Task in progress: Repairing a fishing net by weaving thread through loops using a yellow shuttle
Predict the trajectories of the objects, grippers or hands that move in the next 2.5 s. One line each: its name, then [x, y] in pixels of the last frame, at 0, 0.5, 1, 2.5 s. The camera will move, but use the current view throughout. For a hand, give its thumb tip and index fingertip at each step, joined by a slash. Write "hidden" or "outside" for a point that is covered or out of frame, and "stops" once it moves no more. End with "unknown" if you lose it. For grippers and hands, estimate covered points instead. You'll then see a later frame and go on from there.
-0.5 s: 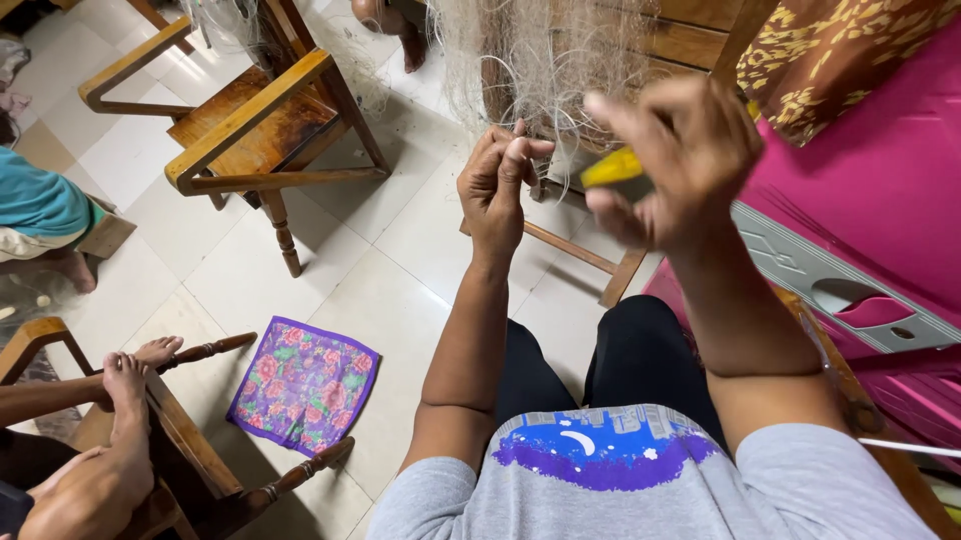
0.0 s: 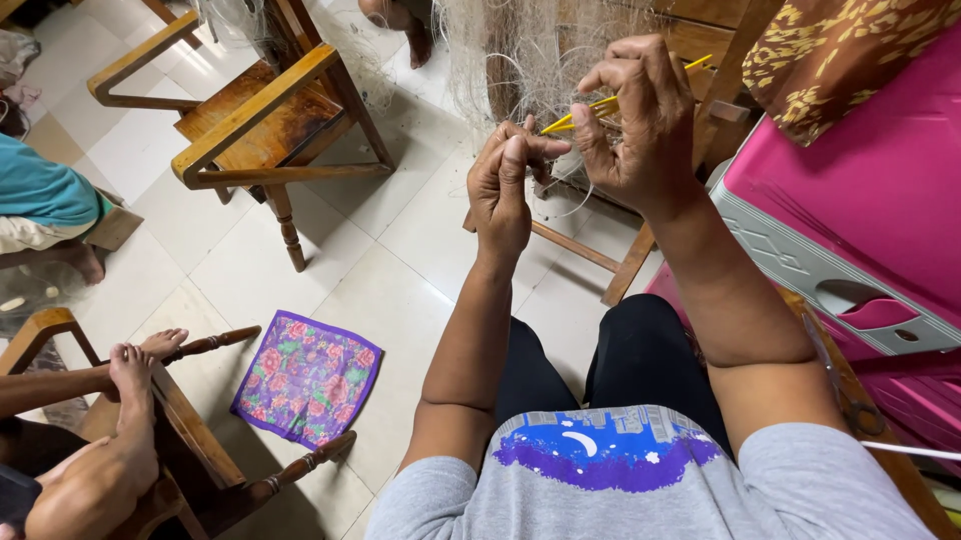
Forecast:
yellow netting shuttle: [623, 98] [576, 122] [623, 224] [665, 155]
left hand: [513, 142]/[561, 145] [528, 151]/[551, 158] [526, 140]/[570, 140] [516, 156]/[524, 157]
right hand: [581, 103]/[592, 87] [537, 151]/[524, 138] [605, 232]/[608, 204] [595, 174]/[582, 158]

